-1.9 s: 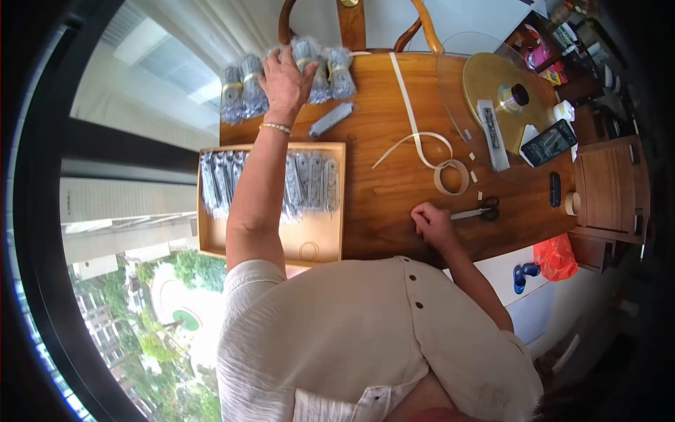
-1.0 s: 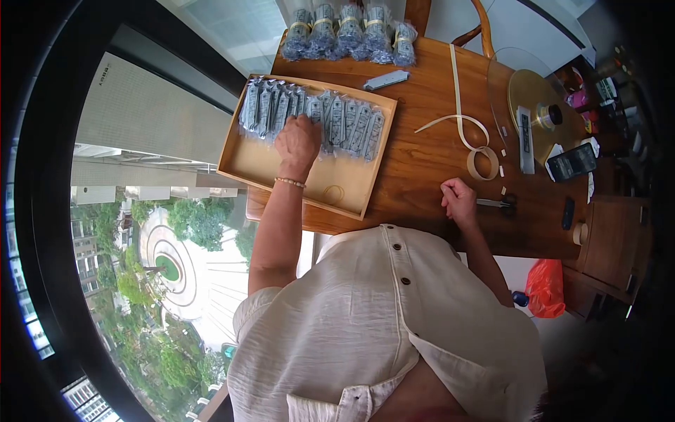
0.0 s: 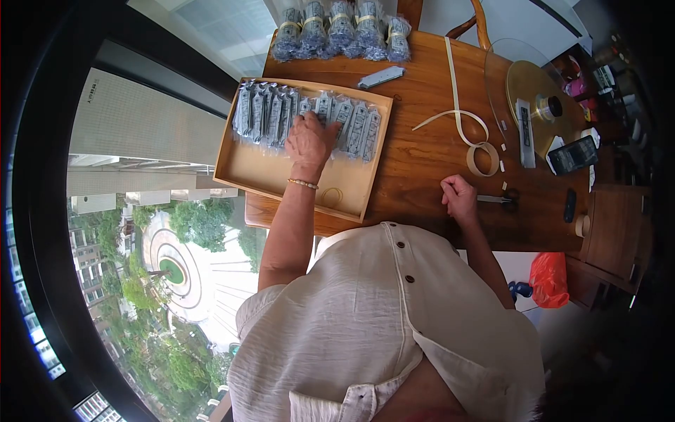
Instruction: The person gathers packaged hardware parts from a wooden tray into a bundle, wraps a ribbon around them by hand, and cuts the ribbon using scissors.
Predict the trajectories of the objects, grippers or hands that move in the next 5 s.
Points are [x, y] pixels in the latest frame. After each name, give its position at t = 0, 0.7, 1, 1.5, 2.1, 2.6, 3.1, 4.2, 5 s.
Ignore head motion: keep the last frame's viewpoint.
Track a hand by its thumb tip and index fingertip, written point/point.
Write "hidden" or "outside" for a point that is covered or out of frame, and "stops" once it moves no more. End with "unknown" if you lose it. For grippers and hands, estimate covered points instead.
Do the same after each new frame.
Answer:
bunch of plastic-wrapped grey hardware parts: [350, 126] [351, 127] [355, 127] [357, 127] [358, 126] [361, 128] [367, 123] [366, 124] [371, 122]
left hand: [337, 126]/[315, 122] [350, 128]/[326, 124] [360, 132]/[337, 125] [360, 126]/[332, 124] [357, 124]/[328, 121] [364, 122]/[335, 125] [379, 133]/[351, 121] [372, 134]/[337, 107] [381, 135]/[358, 118]

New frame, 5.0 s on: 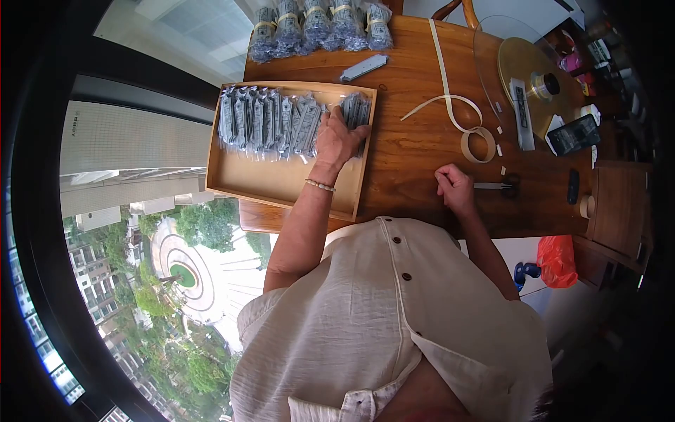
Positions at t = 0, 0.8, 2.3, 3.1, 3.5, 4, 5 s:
bunch of plastic-wrapped grey hardware parts: [355, 116] [354, 115] [336, 114] [411, 211] [424, 213] [424, 186] [426, 196]
left hand: [366, 129]/[341, 113] [352, 132]/[339, 111] [342, 121]/[334, 111] [416, 191]/[422, 181] [431, 180]/[436, 200] [436, 209]/[417, 155] [432, 204]/[422, 156]

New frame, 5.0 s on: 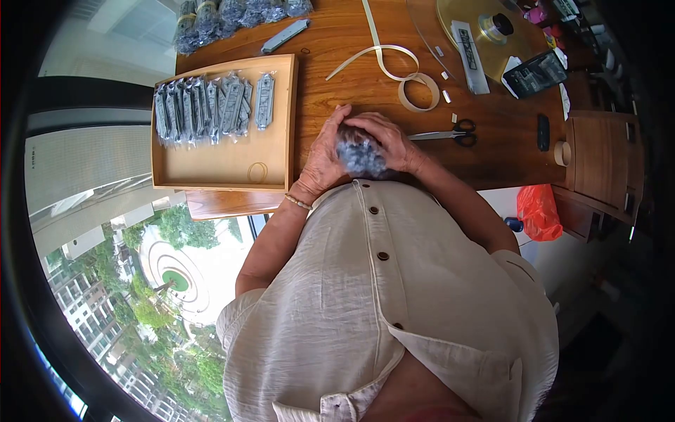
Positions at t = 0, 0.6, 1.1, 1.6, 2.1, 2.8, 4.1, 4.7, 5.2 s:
bunch of plastic-wrapped grey hardware parts: [360, 154] [364, 125] [333, 101] [341, 105] [324, 102] [347, 149] [351, 143] stops
left hand: [367, 161]/[349, 112] [379, 144]/[363, 106] [341, 104]/[346, 93] [357, 119]/[361, 108] [345, 107]/[349, 100] [324, 153]/[359, 133] [329, 148]/[361, 131] [331, 148]/[359, 131] [329, 147]/[355, 131]
right hand: [360, 154]/[350, 121] [357, 140]/[358, 115] [346, 131]/[362, 106] [351, 137]/[360, 115] [335, 142]/[345, 102] [377, 156]/[374, 150] [383, 158]/[389, 132] [382, 162]/[390, 121] [384, 161]/[388, 112]

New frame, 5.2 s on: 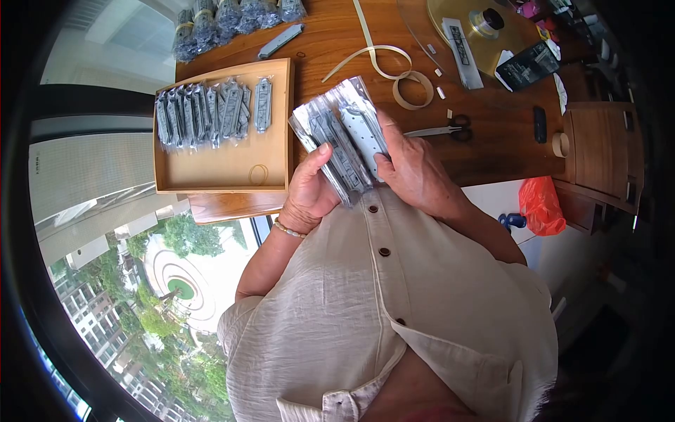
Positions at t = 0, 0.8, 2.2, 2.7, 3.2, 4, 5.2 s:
right hand: [379, 156]/[381, 108] [370, 162]/[379, 114] [357, 167]/[371, 113] [368, 157]/[374, 110] [365, 148]/[376, 100] [361, 155]/[367, 109] [359, 160]/[365, 104]

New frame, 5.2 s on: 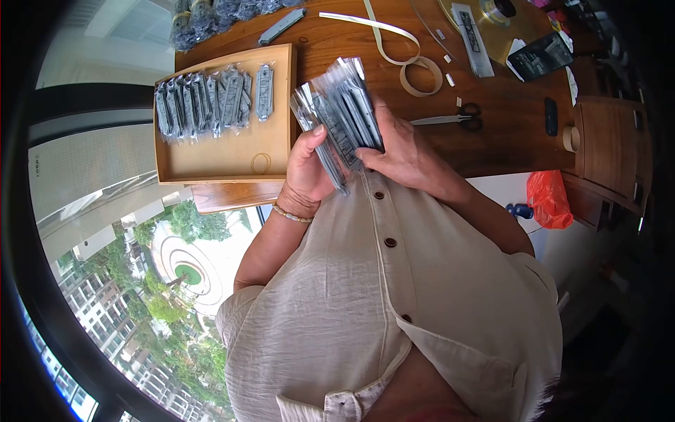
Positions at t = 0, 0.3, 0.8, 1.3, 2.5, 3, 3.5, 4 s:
bunch of plastic-wrapped grey hardware parts: [340, 119] [340, 120] [351, 114] [360, 116] [357, 111] [357, 111] [346, 96] [340, 110]
left hand: [318, 126]/[351, 108] [331, 124]/[359, 112] [328, 119]/[363, 105] [342, 112]/[356, 113] [328, 104]/[341, 105] [315, 110]/[330, 105] [368, 97]/[363, 93] [347, 97]/[358, 100]
right hand: [364, 150]/[369, 92] [352, 159]/[369, 87] [373, 141]/[366, 98] [378, 139]/[356, 115] [375, 139]/[353, 115] [374, 139]/[347, 109] [360, 129]/[356, 99] [360, 130]/[355, 99]

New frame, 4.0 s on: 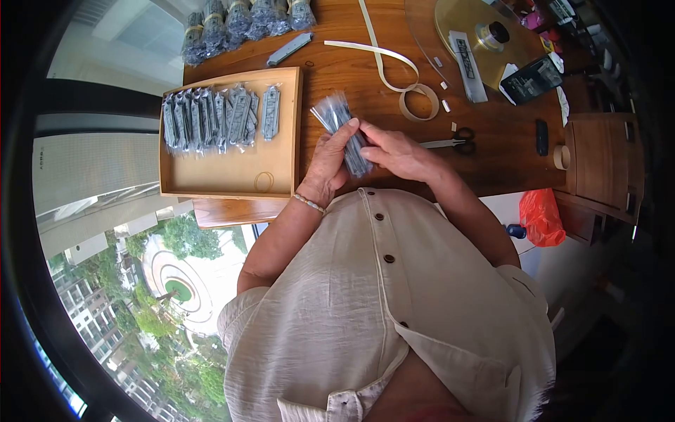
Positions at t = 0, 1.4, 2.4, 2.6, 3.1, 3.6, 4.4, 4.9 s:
bunch of plastic-wrapped grey hardware parts: [344, 134] [406, 97] [412, 97] [420, 99] [430, 99] [421, 98] [439, 97] [449, 95]
left hand: [352, 121]/[361, 125] [420, 91]/[425, 92] [428, 99]/[419, 87] [434, 102]/[420, 83] [441, 111]/[415, 81] [434, 118]/[419, 90] [430, 122]/[417, 86] [434, 121]/[421, 82]
right hand: [362, 153]/[358, 123] [411, 149]/[436, 95] [434, 110]/[428, 87] [450, 125]/[440, 83] [434, 119]/[434, 77] [429, 113]/[433, 75] [439, 102]/[439, 78] [439, 119]/[457, 67]

